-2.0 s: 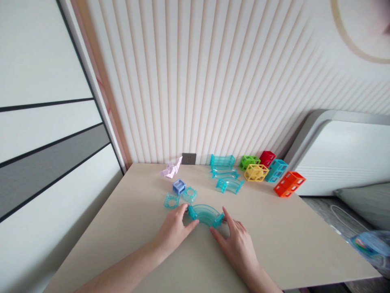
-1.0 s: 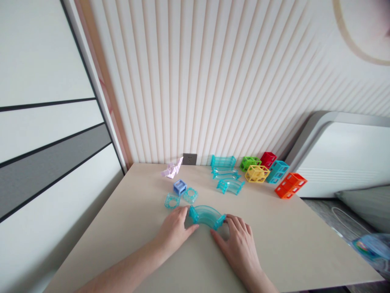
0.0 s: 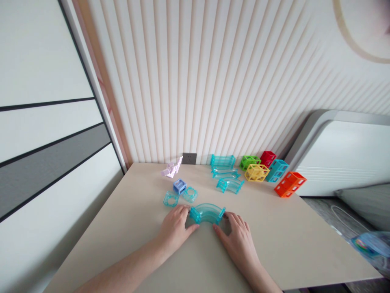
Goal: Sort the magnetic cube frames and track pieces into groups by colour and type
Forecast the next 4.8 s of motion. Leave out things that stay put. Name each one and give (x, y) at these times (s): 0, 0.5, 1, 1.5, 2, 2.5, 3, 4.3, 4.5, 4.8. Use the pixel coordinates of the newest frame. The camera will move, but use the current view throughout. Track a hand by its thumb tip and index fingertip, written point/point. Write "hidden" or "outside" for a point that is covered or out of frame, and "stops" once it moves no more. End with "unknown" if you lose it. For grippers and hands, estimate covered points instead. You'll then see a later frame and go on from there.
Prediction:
translucent teal curved track piece: (207, 213) (208, 213) (209, 213) (209, 212) (211, 211) (226, 204) (227, 203) (233, 199) stops
left hand: (194, 223)/(193, 212) (192, 220)/(191, 217) (189, 216)/(190, 220) (189, 216)/(190, 219) (190, 217)/(191, 216) (191, 215)/(191, 218) (189, 215)/(191, 219) (189, 214)/(191, 219) (184, 205)/(188, 206) (175, 199)/(178, 193)
right hand: (217, 224)/(221, 216) (218, 222)/(222, 214) (219, 223)/(222, 214) (220, 222)/(222, 215) (221, 222)/(224, 214) (235, 213)/(237, 207) (236, 211)/(238, 206) (241, 208)/(245, 201) (242, 213)/(243, 203) (199, 212)/(193, 202)

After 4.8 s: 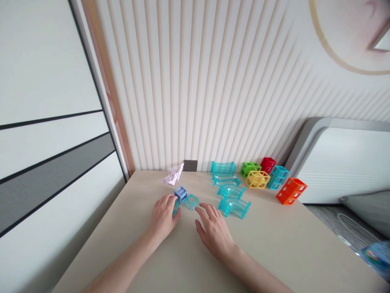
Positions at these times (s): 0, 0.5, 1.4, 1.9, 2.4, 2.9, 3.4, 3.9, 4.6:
teal square tile with round hole: (176, 206) (181, 212) (187, 210) (187, 210) (186, 207) (186, 208) (187, 210) (187, 210) (186, 206)
teal square tile with round hole: (191, 202) (194, 207) (188, 208) (188, 208) (186, 206) (187, 207) (187, 210) (187, 210) (185, 206)
left hand: (177, 207)/(179, 200) (178, 216)/(183, 209) (182, 200)/(187, 204) (188, 209)/(190, 204) (187, 210)/(187, 202) (187, 214)/(187, 208) (188, 219)/(185, 214) (185, 220)/(188, 219) (184, 208)/(190, 205)
right hand: (200, 220)/(195, 209) (196, 212)/(194, 210) (191, 218)/(189, 201) (193, 218)/(189, 200) (192, 215)/(192, 198) (191, 217)/(192, 199) (192, 217)/(192, 201) (194, 216)/(192, 199) (193, 214)/(194, 197)

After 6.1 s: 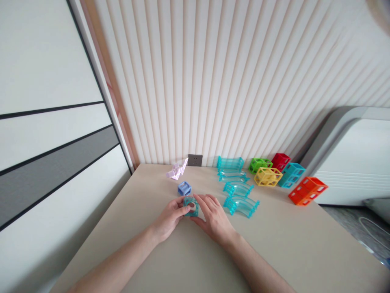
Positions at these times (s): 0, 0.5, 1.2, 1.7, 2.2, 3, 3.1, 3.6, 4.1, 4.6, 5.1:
teal square tile with round hole: (191, 208) (191, 206) (190, 207) (205, 170) (203, 172) (203, 165) (203, 166) (206, 167) (209, 168) stops
teal square tile with round hole: (191, 206) (191, 205) (189, 206) (204, 168) (202, 170) (203, 164) (203, 164) (206, 165) (209, 166) stops
small blue cube frame: (185, 190) (185, 190) (185, 190) (185, 190) (185, 190) (185, 190) (185, 190) (185, 190) (182, 190) (207, 193) (306, 205)
left hand: (191, 208)/(194, 201) (192, 208)/(193, 200) (193, 209)/(193, 200) (182, 196)/(188, 199) (185, 200)/(192, 210) (186, 201)/(193, 213) (186, 201)/(193, 213) (187, 202)/(194, 214) (184, 199)/(193, 216) (194, 211)/(195, 221) (196, 214)/(195, 222)
right hand: (191, 215)/(192, 196) (193, 213)/(193, 192) (191, 213)/(188, 198) (204, 175)/(203, 162) (202, 174)/(202, 169) (200, 174)/(202, 169) (201, 174)/(202, 168) (199, 171)/(201, 166) (181, 189)/(185, 186) (210, 195)/(208, 182) (300, 205)/(308, 196)

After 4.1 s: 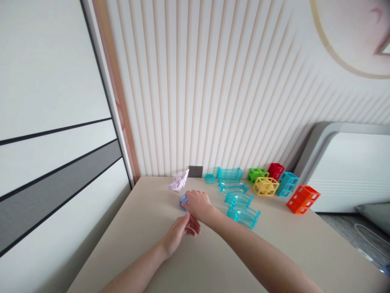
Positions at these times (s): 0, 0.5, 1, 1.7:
small blue cube frame: (185, 203) (211, 205) (304, 213) (307, 224)
left hand: (189, 211)/(198, 229) (200, 224)/(200, 234) (201, 227)/(200, 236) (202, 228)/(201, 236)
right hand: (184, 201)/(188, 198) (214, 206)/(212, 194) (298, 213)/(304, 205) (302, 222)/(304, 216)

